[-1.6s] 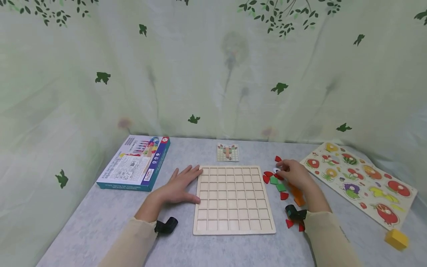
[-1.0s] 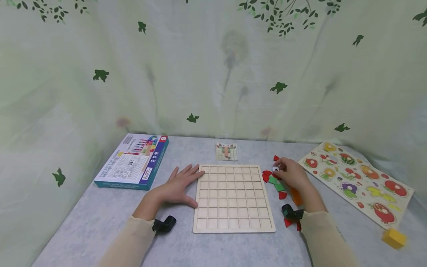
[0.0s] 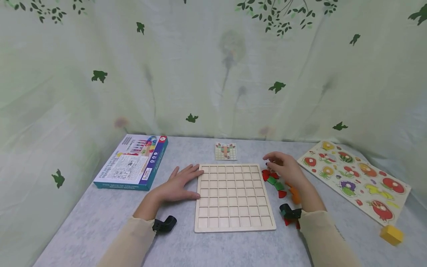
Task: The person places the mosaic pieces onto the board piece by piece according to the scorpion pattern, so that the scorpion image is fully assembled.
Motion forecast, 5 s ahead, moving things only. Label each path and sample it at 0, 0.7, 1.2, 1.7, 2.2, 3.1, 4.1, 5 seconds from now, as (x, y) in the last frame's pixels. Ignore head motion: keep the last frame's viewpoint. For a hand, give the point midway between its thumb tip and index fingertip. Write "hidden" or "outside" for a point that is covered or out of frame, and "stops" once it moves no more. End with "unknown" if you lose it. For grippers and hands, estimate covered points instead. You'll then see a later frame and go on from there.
white eye mosaic piece: (268, 164) (241, 163) (225, 166) (222, 169) stops
right hand: (259, 161) (233, 163) (219, 166) (216, 168) (216, 168) (229, 167) (269, 165) (271, 172)

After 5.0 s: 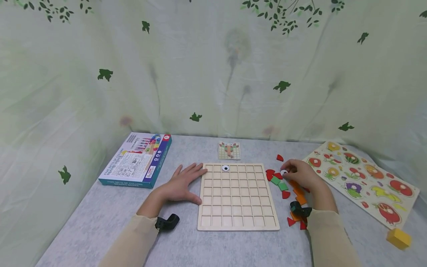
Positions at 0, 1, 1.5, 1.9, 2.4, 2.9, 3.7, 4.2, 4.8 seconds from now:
white eye mosaic piece: (284, 173) (273, 159) (258, 160) (244, 164) (242, 168) stops
right hand: (275, 172) (264, 158) (250, 159) (238, 164) (236, 167) (236, 168) (235, 168) (236, 167) (243, 163)

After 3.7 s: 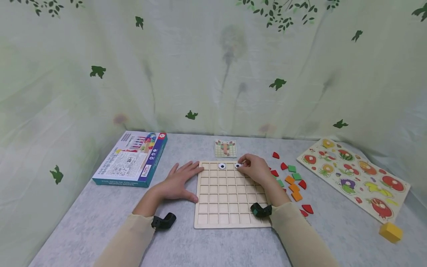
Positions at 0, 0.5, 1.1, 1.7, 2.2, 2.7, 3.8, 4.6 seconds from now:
red quarter-circle mosaic piece: (284, 166) (284, 166) (284, 166) (284, 166) (283, 167) (283, 166) (273, 161) (253, 162)
right hand: (232, 166) (232, 165) (239, 161) (273, 161) (276, 164) (275, 166) (266, 162) (246, 162)

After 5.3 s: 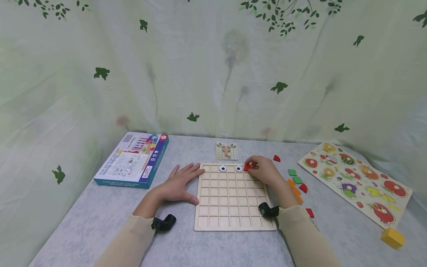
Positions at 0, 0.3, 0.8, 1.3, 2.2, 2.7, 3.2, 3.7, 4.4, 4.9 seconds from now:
right hand: (240, 167) (240, 167) (239, 167) (241, 166) (252, 157) (267, 154) (268, 160) (266, 162) (266, 161) (260, 155)

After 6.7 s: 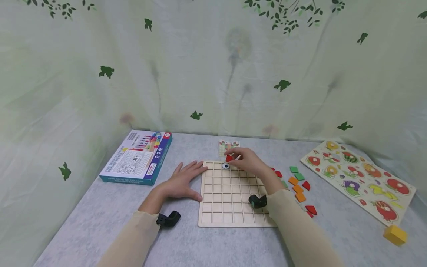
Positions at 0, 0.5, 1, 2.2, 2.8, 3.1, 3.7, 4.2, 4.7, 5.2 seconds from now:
red quarter-circle mosaic piece: (229, 158) (220, 160) (218, 162) (217, 165) stops
right hand: (220, 159) (212, 158) (209, 160) (209, 163) (213, 158) (219, 157) (238, 152) (250, 151) (260, 158) (261, 168)

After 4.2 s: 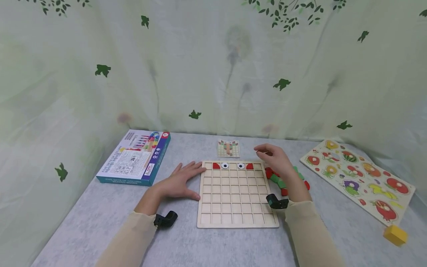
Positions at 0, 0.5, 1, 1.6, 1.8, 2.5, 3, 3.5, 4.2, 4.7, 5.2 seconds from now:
red quarter-circle mosaic piece: (268, 174) (268, 174) (268, 174) (268, 173) (268, 173) (269, 174) (269, 174) (270, 167) (260, 158) (246, 162) (233, 168)
right hand: (249, 151) (259, 158) (261, 168) (261, 171) (261, 172) (263, 172) (264, 173) (264, 164) (251, 157) (238, 159) (225, 167)

